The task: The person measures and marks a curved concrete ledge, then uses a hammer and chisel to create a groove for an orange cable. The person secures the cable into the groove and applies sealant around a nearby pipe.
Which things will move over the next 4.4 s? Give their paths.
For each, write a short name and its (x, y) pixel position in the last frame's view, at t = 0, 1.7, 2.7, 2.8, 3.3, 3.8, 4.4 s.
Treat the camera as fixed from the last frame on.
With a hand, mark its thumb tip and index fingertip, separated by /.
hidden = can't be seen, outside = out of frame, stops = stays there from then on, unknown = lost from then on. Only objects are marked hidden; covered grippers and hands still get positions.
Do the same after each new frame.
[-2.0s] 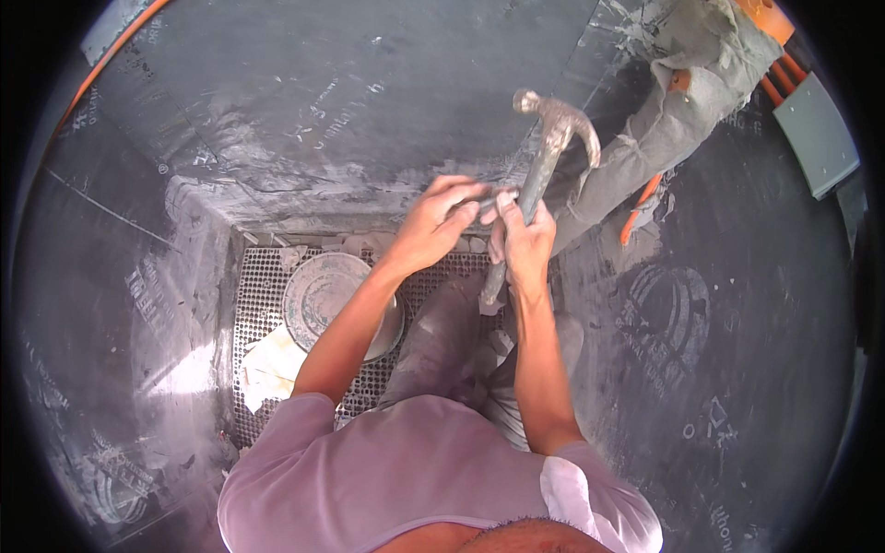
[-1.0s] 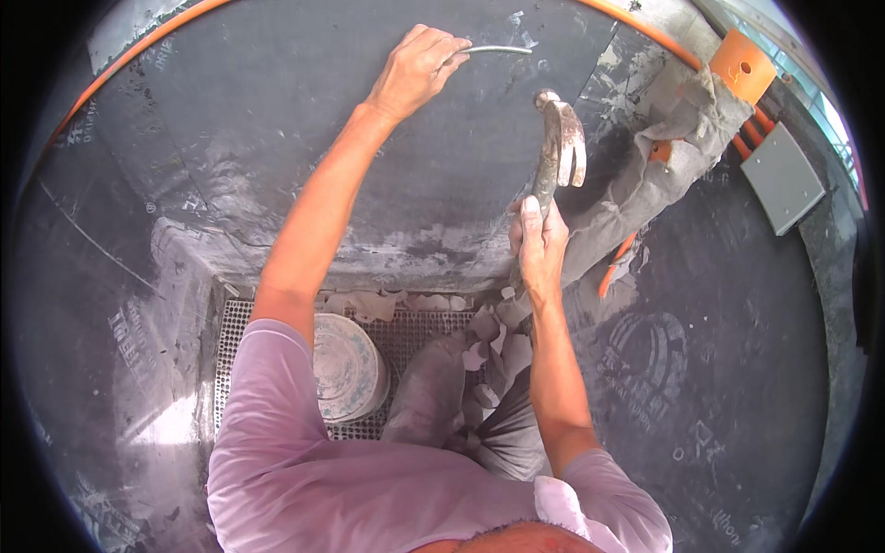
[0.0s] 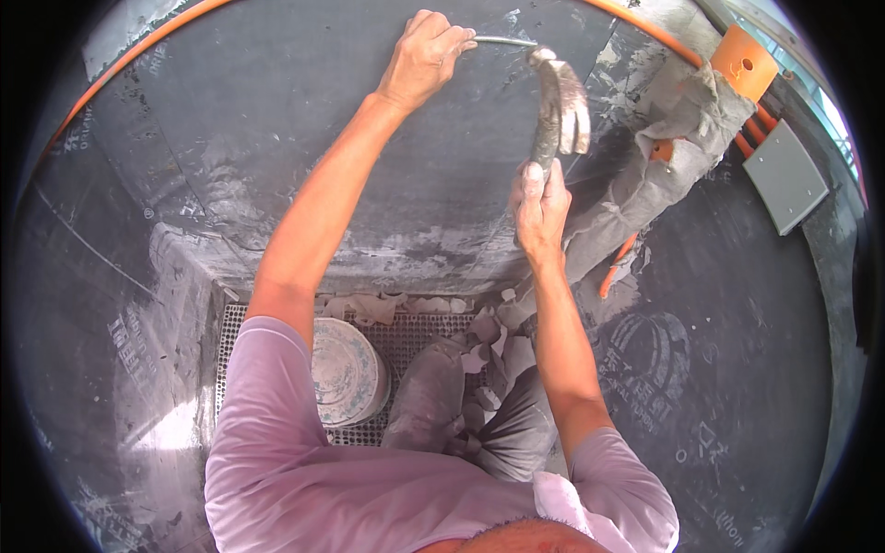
claw hammer: (545, 147) (541, 119) (499, 307) (499, 308) (515, 305) (740, 199) (731, 129)
thin metal chisel: (492, 40) (483, 46) hidden hidden hidden (644, 6) (652, 10)
left hand: (470, 45)/(471, 37) (449, 49)/(458, 42) (651, 3)/outside outside outside (628, 3)/outside (634, 2)/(636, 0)
right hand: (532, 165)/(524, 171) (524, 139)/(518, 149) (502, 318)/(493, 333) (496, 321)/(487, 338) (512, 317)/(497, 328) (713, 213)/(688, 187) (701, 142)/(687, 149)

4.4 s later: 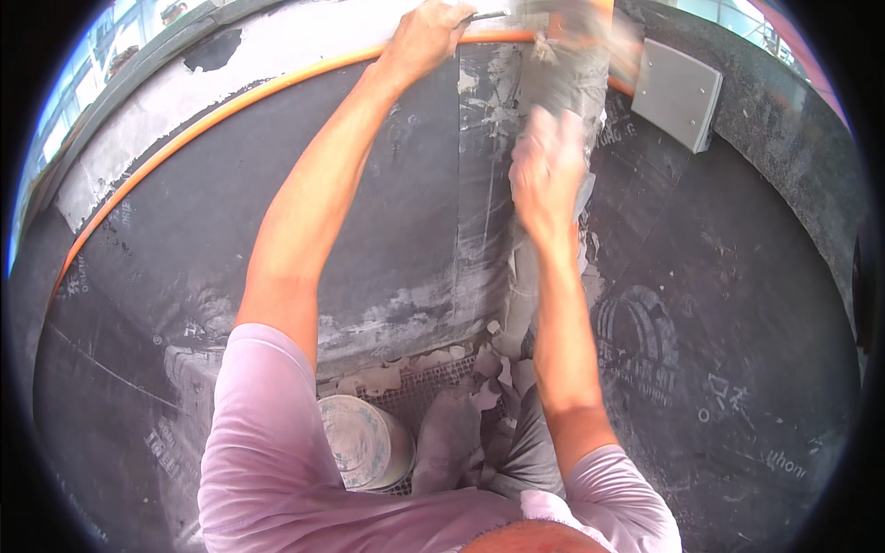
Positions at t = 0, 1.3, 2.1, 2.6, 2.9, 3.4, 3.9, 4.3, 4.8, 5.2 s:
claw hammer: (564, 86) (558, 106) (662, 100) (636, 77) (619, 112) (689, 145) (561, 213) (573, 147) (567, 90) (687, 142)
left hand: (459, 20)/(462, 17) (464, 22)/(481, 15) (468, 22)/(489, 9) (473, 21)/(488, 11) (473, 19)/(491, 7) (471, 21)/(490, 7) (439, 24)/outside (489, 34)/(489, 10) (475, 19)/(479, 12) (475, 21)/(476, 13)
right hand: (535, 118)/(537, 131) (534, 124)/(531, 133) (644, 120)/(593, 121) (618, 100)/(588, 127) (574, 121)/(559, 130) (615, 117)/(589, 97) (561, 221)/(547, 238) (571, 164)/(550, 177) (554, 95)/(547, 120) (612, 123)/(569, 109)

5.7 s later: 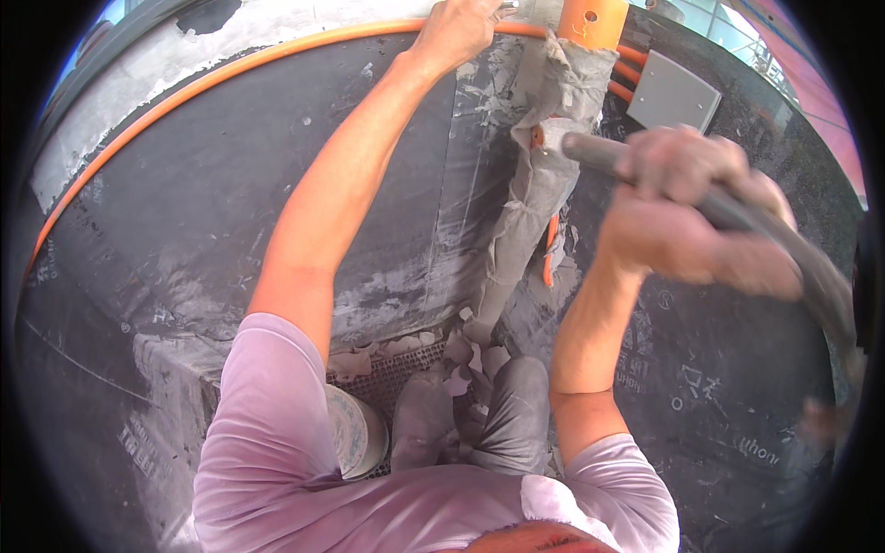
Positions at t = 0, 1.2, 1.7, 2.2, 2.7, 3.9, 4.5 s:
claw hammer: (740, 218) (460, 310) (468, 314) (470, 327) (465, 303) (478, 305) hidden
left hand: (490, 9)/(497, 1) (515, 33)/(514, 5) (508, 15)/outside (510, 29)/(514, 2) (508, 14)/outside (494, 81)/(480, 87) (279, 355)/(303, 390)
right hand: (734, 191)/(657, 157) (462, 309)/(457, 332) (470, 310)/(463, 334) (472, 323)/(465, 345) (463, 298)/(459, 322) (466, 299)/(469, 310) (505, 362)/(512, 362)

